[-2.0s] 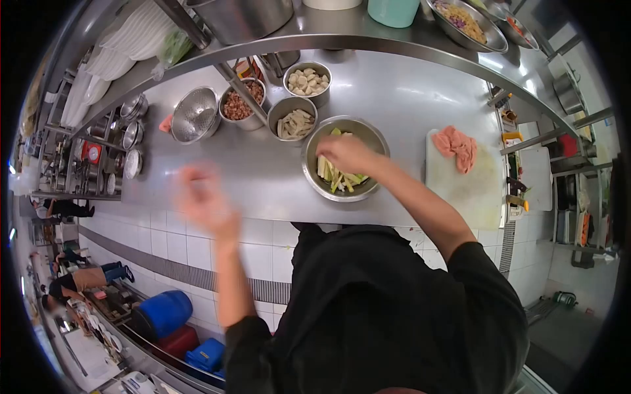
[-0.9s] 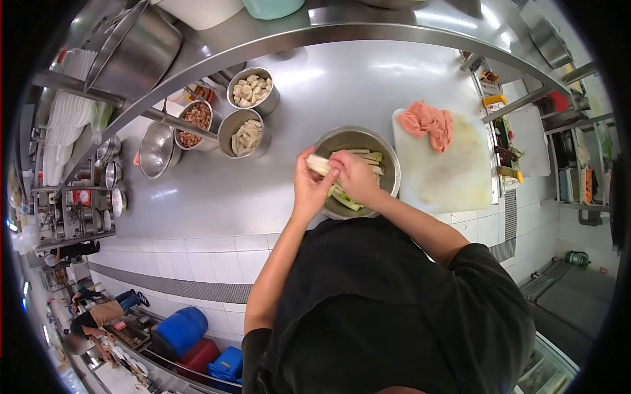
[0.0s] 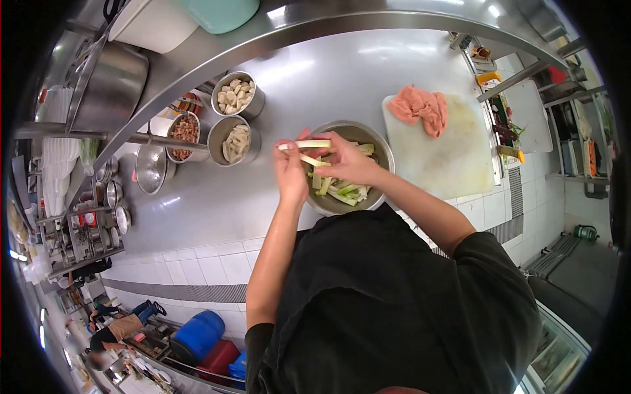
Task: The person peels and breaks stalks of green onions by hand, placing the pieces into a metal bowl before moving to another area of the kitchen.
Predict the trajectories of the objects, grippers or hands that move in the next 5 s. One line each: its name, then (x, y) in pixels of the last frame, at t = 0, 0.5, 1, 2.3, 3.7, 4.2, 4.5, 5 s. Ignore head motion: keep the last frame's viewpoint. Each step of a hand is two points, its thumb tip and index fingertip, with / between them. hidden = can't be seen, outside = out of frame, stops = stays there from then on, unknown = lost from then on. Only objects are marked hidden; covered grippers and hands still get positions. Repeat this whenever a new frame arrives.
white green onion stalk: (306, 145) (262, 176) (286, 138) stops
pale green onion stalk: (312, 161) (273, 181) hidden (274, 174) stops
yellowish green onion stalk: hidden hidden hidden hidden (323, 178) (312, 160) (315, 165) (311, 161)
left hand: (288, 141)/(291, 142) (252, 169)/(251, 166) (276, 175)/(264, 162) (304, 172)/(300, 160) (309, 168)/(309, 156) (308, 162)/(306, 149) (307, 165)/(299, 146) (311, 162)/(300, 144)
right hand: (319, 159)/(318, 152) (332, 180)/(328, 174) (333, 171)/(332, 167) (337, 160)/(339, 158) (329, 161)/(331, 162) (317, 166)/(321, 168) (317, 163)/(319, 161) (316, 161)/(319, 160)

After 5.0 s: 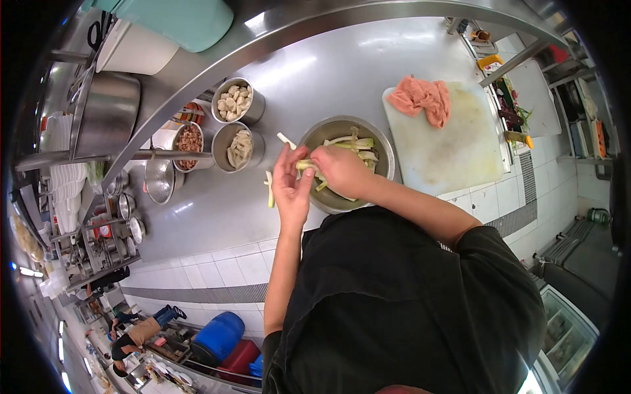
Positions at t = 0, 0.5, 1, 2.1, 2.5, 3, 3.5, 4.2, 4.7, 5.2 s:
yellowish green onion stalk: (308, 164) (317, 168) (312, 172) (295, 186) (296, 179) (278, 186) (276, 184) hidden hidden hidden
yellow-tipped green onion stalk: hidden hidden hidden hidden hidden hidden (313, 163) (302, 160) (297, 162) (274, 177)
left hand: (309, 164)/(297, 148) (302, 175)/(296, 165) (303, 178)/(299, 171) (286, 178)/(295, 181) (302, 181)/(301, 173) (265, 189)/(263, 184) (316, 179)/(314, 161) (313, 171)/(302, 152) (312, 171)/(297, 155) (286, 178)/(269, 160)
right hand: (314, 163)/(318, 162) (349, 129)/(346, 133) (330, 173)/(332, 166) (306, 191)/(301, 181) (306, 181)/(308, 175) (338, 162)/(335, 157) (315, 164)/(317, 158) (308, 163)/(311, 162) (303, 164)/(307, 162) (348, 159)/(349, 153)

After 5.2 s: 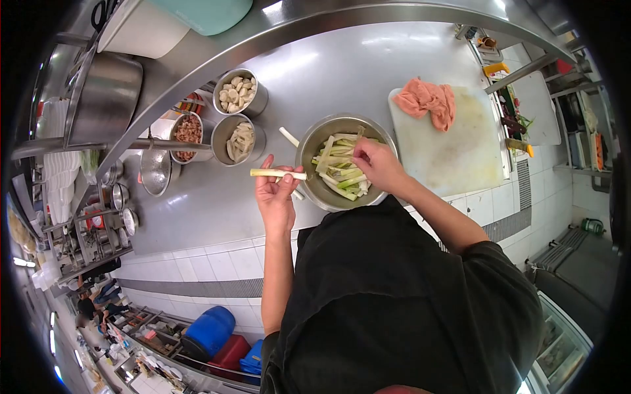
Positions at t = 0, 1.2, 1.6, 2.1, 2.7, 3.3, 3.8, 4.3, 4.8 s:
yellow-tipped green onion stalk: (278, 173) (303, 168) (305, 174) (304, 170) (304, 166) (304, 167) (305, 168) (319, 175) (318, 173)
left hand: (291, 174)/(274, 156) (321, 173)/(316, 166) (319, 171)/(311, 161) (310, 166)/(307, 167) (308, 163)/(306, 160) (308, 166)/(306, 159) (309, 166)/(306, 157) (318, 176)/(316, 153) (315, 185)/(319, 176)
right hand: (354, 158)/(356, 152) (322, 177)/(327, 171) (337, 162)/(340, 156) (330, 175)/(330, 170) (326, 171)/(328, 167) (329, 175)/(330, 170) (329, 179)/(334, 174) (329, 171)/(334, 166) (344, 159)/(338, 151)

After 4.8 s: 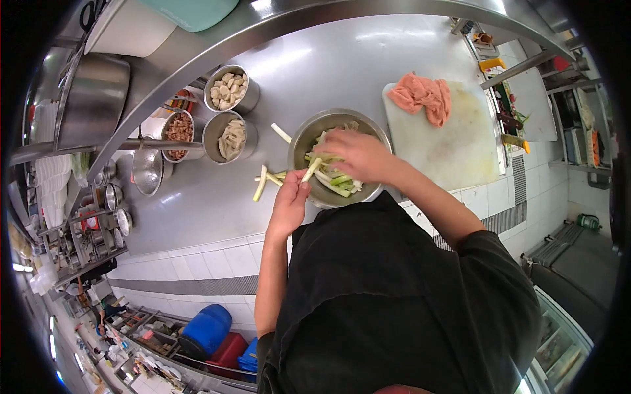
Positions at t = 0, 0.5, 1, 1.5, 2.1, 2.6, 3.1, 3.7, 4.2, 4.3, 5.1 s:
metal bowl of green onions: (340, 158) (340, 158) (336, 148) (339, 145) (346, 142) stops
yellow-tipped green onion stalk: (311, 170) (296, 167) (280, 187) (310, 207) stops
curved green onion stalk: hidden hidden hidden (353, 146) (352, 168) (337, 128) (330, 135) (310, 146) (279, 155) (266, 166) (293, 155)
slim white green onion stalk: hidden hidden hidden (364, 134) (363, 162) (352, 134) (349, 137) (316, 142) (293, 147) (279, 157) (315, 165)
left hand: (307, 183)/(312, 173) (291, 185)/(291, 178) (286, 184)/(275, 168) (314, 150)/(316, 150) (295, 129)/(297, 119) (334, 147)/(331, 144) (320, 144)/(330, 145) (312, 148)/(323, 149) (297, 163)/(296, 156) (282, 170)/(279, 161) (309, 164)/(312, 161)
right hand: (337, 155)/(331, 147) (327, 164)/(324, 158) (325, 158)/(316, 146) (352, 121)/(352, 119) (340, 145)/(331, 138) (339, 130)/(335, 114) (334, 136)/(323, 114) (343, 115)/(338, 118) (341, 132)/(344, 125) (344, 146)/(348, 139) (326, 167)/(326, 163)

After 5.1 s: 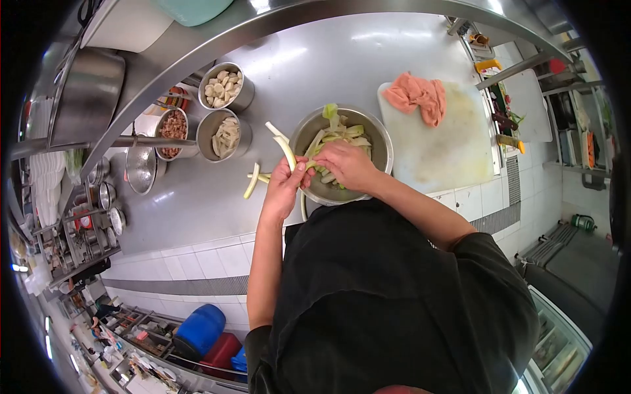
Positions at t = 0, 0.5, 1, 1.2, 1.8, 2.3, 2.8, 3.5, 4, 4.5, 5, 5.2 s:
curved green onion stalk: (287, 153) (287, 157) (255, 167) (240, 180) (229, 179) stops
slim white green onion stalk: (310, 164) (305, 168) (292, 157) (264, 168) (244, 154) stops
pale green onion stalk: hidden hidden hidden hidden (316, 148) (312, 156) (270, 166) (266, 199) stops
pale green onion stalk: hidden hidden hidden hidden hidden hidden hidden (313, 150) (299, 153) (255, 175) stops
left hand: (303, 162)/(306, 160) (306, 165)/(304, 164) (273, 169)/(275, 167) (257, 181)/(254, 175) (318, 152)/(317, 140) (299, 153)/(299, 150) (257, 169)/(256, 169) (323, 154)/(319, 136) (296, 149)/(291, 148) (260, 182)/(253, 178) (303, 147)/(300, 139) (298, 147)/(296, 144)
right hand: (320, 165)/(320, 162) (316, 169)/(314, 164) (357, 127)/(352, 116) (335, 155)/(333, 153) (331, 150)/(332, 149) (340, 135)/(338, 123) (335, 155)/(335, 154) (318, 147)/(325, 150) (321, 161)/(314, 148) (328, 164)/(326, 159) (313, 160)/(312, 154) (311, 156)/(309, 148)

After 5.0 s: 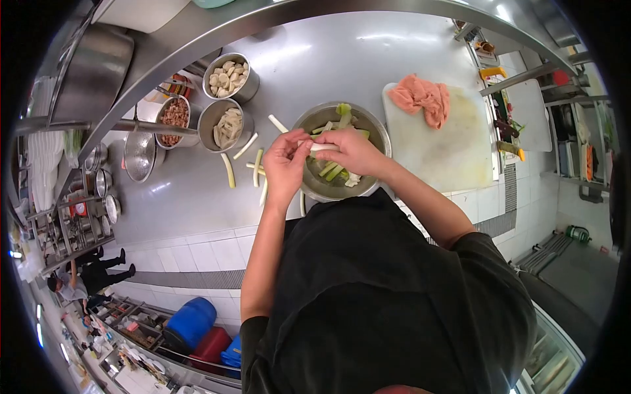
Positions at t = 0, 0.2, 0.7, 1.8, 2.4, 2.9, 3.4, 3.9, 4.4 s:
pale green onion stalk: (323, 148) (324, 143) (289, 149) hidden (280, 154) stops
thick green onion stalk: hidden hidden hidden (325, 142) (324, 143) (326, 144) (331, 146) (354, 147) (310, 159)
left hand: (308, 141)/(305, 133) (303, 139)/(301, 137) (272, 155)/(272, 155) (304, 152)/(305, 151) (315, 150)/(313, 147) (311, 146)/(308, 149) (313, 145)/(312, 149) (326, 152)/(324, 136) (314, 160)/(310, 149)
right hand: (317, 154)/(316, 149) (315, 150)/(314, 142) (344, 132)/(343, 123) (338, 139)/(330, 129) (331, 145)/(323, 139) (327, 148)/(324, 134) (327, 158)/(328, 137) (356, 151)/(356, 128) (322, 153)/(320, 155)

